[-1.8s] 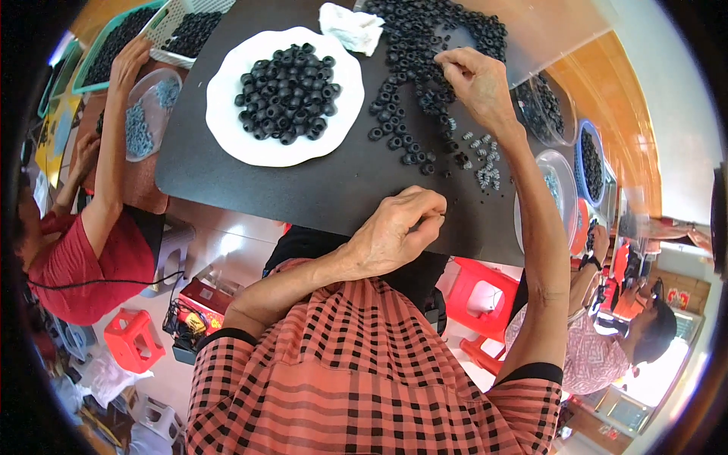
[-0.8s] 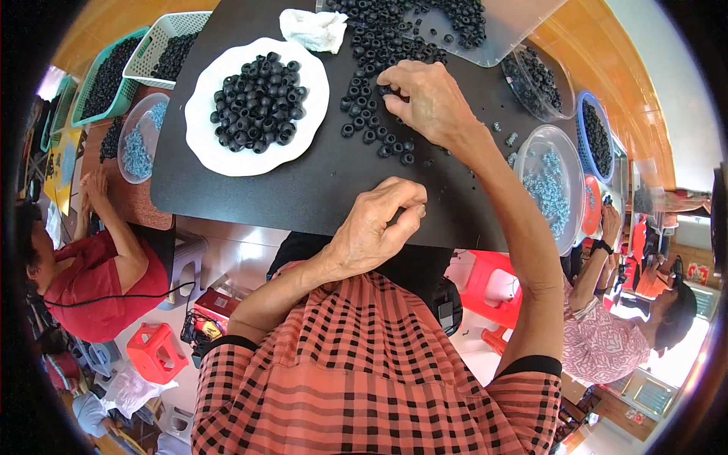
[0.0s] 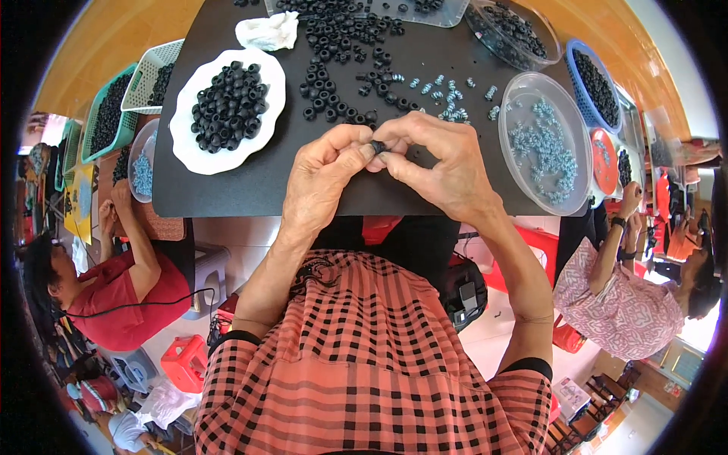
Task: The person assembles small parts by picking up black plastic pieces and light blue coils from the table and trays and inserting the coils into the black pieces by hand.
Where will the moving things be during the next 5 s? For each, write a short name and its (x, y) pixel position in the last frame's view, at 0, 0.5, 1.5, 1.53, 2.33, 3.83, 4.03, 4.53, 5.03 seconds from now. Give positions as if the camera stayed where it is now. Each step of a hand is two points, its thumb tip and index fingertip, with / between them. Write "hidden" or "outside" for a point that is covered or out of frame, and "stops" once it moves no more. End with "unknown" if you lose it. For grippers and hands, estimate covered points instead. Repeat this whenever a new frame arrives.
small black plastic piece: (379, 147) (386, 157) (364, 156) (364, 156) (359, 158) stops
left hand: (365, 148)/(375, 137) (380, 162)/(383, 159) (359, 160)/(365, 155) (358, 160)/(365, 155) (352, 163)/(361, 154) stops
right hand: (391, 160)/(384, 139) (402, 168)/(401, 157) (389, 139)/(386, 124) (387, 139)/(383, 122) (544, 109)/(540, 98) (546, 119)/(545, 112) (545, 117)/(543, 112) (578, 146)/(576, 146) (575, 145)/(570, 138)

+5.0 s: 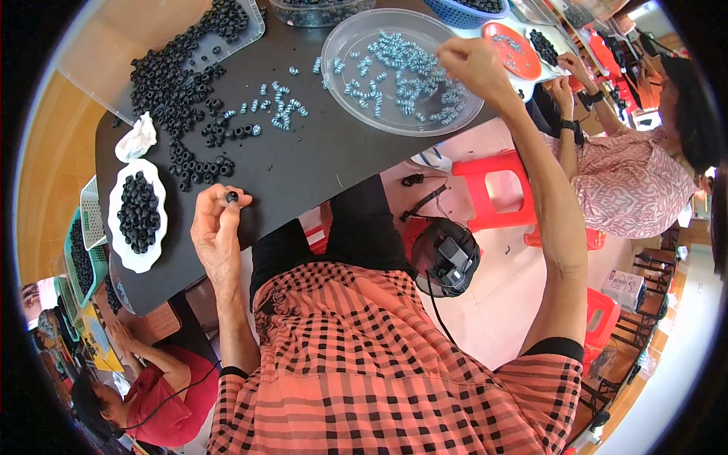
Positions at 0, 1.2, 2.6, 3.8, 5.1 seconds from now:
right hand: (446, 52)/(441, 49) (462, 71)/(458, 66) (449, 60)/(444, 58) (416, 77)/(410, 75) (420, 96)/(414, 93)

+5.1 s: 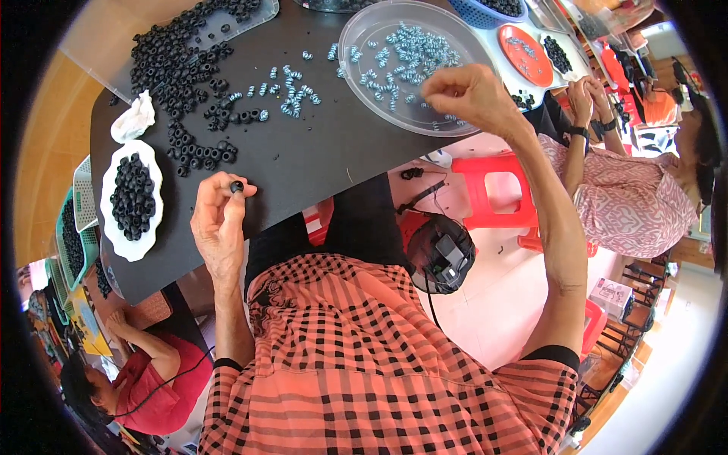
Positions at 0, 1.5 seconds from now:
small black plastic piece: (237, 187) (252, 174)
light blue coil: (424, 96) (252, 172)
left hand: (238, 190)/(236, 184) (250, 186)/(252, 173)
right hand: (436, 94)/(430, 90) (262, 173)/(248, 163)

